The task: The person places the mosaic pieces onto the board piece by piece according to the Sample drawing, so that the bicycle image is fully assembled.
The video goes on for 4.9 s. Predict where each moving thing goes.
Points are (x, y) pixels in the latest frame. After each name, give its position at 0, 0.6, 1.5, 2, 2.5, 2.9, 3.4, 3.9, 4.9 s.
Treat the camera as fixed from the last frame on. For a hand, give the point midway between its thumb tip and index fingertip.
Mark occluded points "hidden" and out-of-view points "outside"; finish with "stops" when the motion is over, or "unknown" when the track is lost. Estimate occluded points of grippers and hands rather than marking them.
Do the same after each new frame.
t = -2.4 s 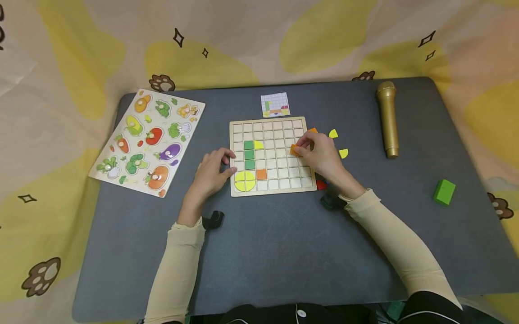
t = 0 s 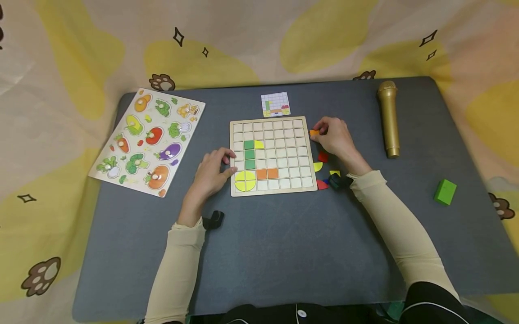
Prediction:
orange square tile: (314, 133) (315, 138) (285, 168) (284, 173) stops
yellow quarter-circle tile: (345, 153) (345, 153) (345, 153) (345, 153) (345, 153) (345, 153) (346, 153) (332, 150) (293, 170)
right hand: (311, 133) (311, 135) (282, 165) (279, 170) (285, 169) (311, 159) (341, 155) (326, 152) (288, 171)

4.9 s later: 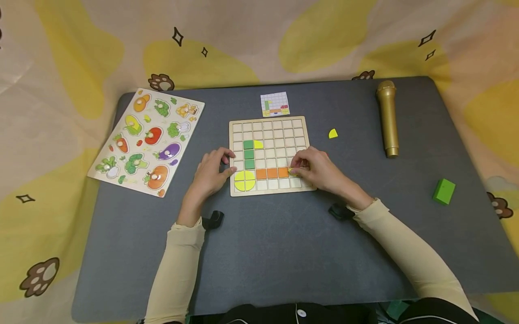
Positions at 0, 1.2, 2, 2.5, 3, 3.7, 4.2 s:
yellow quarter-circle tile: (333, 134) (333, 134) (334, 134) (318, 151) (304, 171) stops
right hand: (288, 171) (315, 148) (330, 135) (313, 152) (300, 168) (308, 165) (314, 167)

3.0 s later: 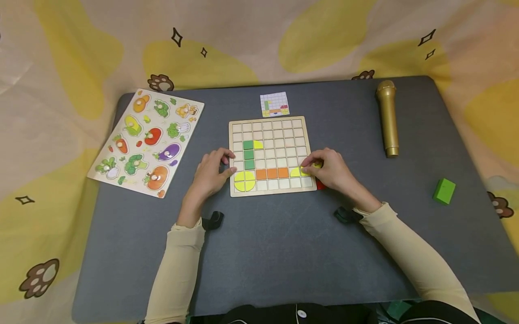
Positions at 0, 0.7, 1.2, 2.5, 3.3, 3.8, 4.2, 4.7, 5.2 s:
yellow quarter-circle tile: (317, 166) (317, 166) (318, 166) (296, 181) stops
yellow quarter-circle tile: (335, 174) (335, 174) (335, 174) (335, 174) (338, 175) (338, 173) (321, 176) (311, 178) (307, 181)
right hand: (300, 168) (308, 165) (314, 167) (296, 178) (327, 175) (334, 173) (317, 177) (309, 176) (306, 179)

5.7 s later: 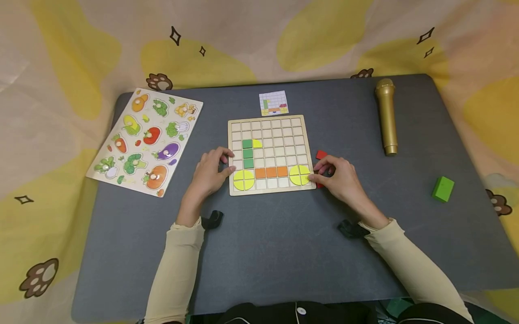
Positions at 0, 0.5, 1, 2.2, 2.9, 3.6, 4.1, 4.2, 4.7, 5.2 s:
red square tile: (321, 154) (322, 154) (311, 156) (302, 159) (302, 159) (302, 159) (302, 159) (302, 159) (302, 159) hidden
red quarter-circle tile: (320, 184) (320, 184) (320, 184) (320, 183) (301, 159) (292, 161) stops
small blue tile: (327, 179) (327, 179) (327, 179) (327, 179) hidden hidden hidden (328, 178) (322, 178) (288, 175)
right hand: (310, 174) (322, 156) (310, 156) (319, 185) (298, 157) (290, 159) (319, 173) (323, 177) (320, 178) (287, 177)

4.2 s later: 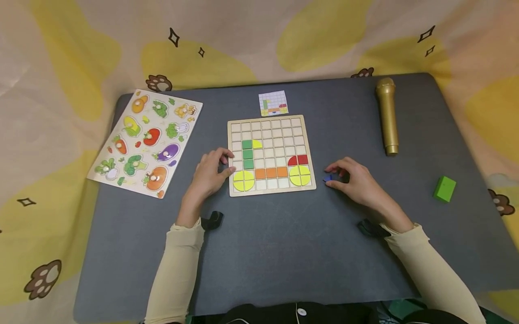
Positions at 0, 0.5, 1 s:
small blue tile: (328, 178) (322, 178) (288, 175)
right hand: (323, 177) (320, 178) (286, 178)

